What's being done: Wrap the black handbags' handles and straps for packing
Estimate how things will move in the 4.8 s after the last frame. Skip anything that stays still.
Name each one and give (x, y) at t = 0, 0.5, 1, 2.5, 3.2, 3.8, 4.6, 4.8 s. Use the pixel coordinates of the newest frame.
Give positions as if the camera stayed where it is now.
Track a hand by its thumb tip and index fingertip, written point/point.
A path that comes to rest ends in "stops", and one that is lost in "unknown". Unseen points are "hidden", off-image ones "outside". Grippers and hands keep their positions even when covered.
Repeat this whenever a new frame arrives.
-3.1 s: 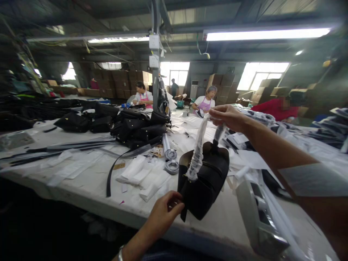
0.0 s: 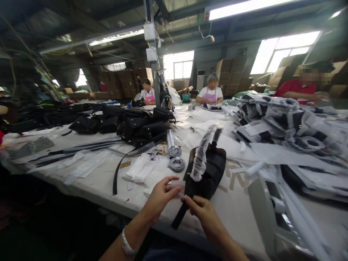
small clear plastic sleeve: (176, 190) (161, 213) (158, 223) (183, 208) (183, 203) (188, 195) (179, 206) (181, 206)
left hand: (182, 188)/(180, 179) (171, 209)/(167, 206) (167, 218)/(165, 214) (187, 192)/(185, 188) (186, 193)/(185, 190) (184, 198)/(189, 195) (175, 197)/(179, 198) (185, 203)/(189, 207)
right hand: (185, 197)/(182, 206) (191, 192)/(186, 193) (188, 189)/(185, 187) (195, 191)/(187, 193) (188, 192)/(190, 203) (190, 189)/(190, 201) (189, 189)/(187, 201) (188, 191)/(188, 203)

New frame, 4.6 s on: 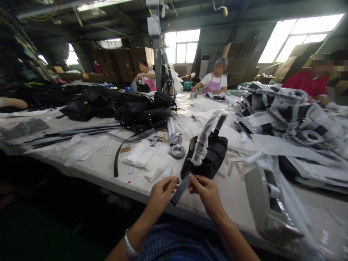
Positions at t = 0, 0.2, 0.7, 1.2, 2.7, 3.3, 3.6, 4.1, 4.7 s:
small clear plastic sleeve: (181, 189) (182, 190) (185, 183) (187, 182) (185, 183) (182, 182) (186, 182) (188, 182) (188, 186)
left hand: (177, 181)/(180, 182) (187, 187)/(190, 190) (188, 184)/(188, 184) (192, 182)/(190, 181) (189, 183)/(187, 180) (188, 182)/(187, 181) (188, 182)/(188, 181) (187, 180)/(188, 184) (188, 184)/(186, 192)
right hand: (190, 175)/(188, 185) (190, 176)/(189, 186) (189, 178)/(189, 189) (201, 180)/(197, 184) (242, 226)/(240, 229) (188, 178)/(189, 187) (191, 182)/(189, 182) (192, 183)/(189, 187) (189, 183)/(186, 184)

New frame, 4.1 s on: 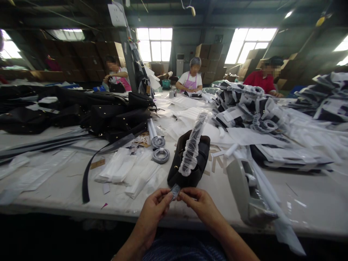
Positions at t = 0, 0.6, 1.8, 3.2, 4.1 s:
left hand: (174, 191)/(175, 193) (175, 196)/(174, 203) (171, 197)/(172, 204) (174, 201)/(175, 204) (173, 197)/(176, 203)
right hand: (180, 193)/(176, 197) (176, 192)/(173, 193) (173, 201)/(172, 190) (169, 194)/(170, 187) (178, 188)/(172, 186)

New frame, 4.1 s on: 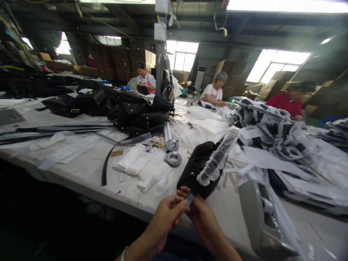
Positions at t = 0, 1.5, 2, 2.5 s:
black handbag with wrapped handle: (203, 169) (213, 200) (218, 190) hidden
small clear plastic sleeve: (189, 199) hidden (187, 211) hidden
coiled strap in plastic wrap: (173, 159) (173, 159) (174, 159) (179, 153)
left hand: (187, 200)/(188, 206) (187, 188)/(185, 171) (181, 154)/(180, 152) (184, 150)/(181, 147)
right hand: (192, 192)/(185, 190) (240, 136)/(234, 134) (252, 206)/(245, 193) unknown

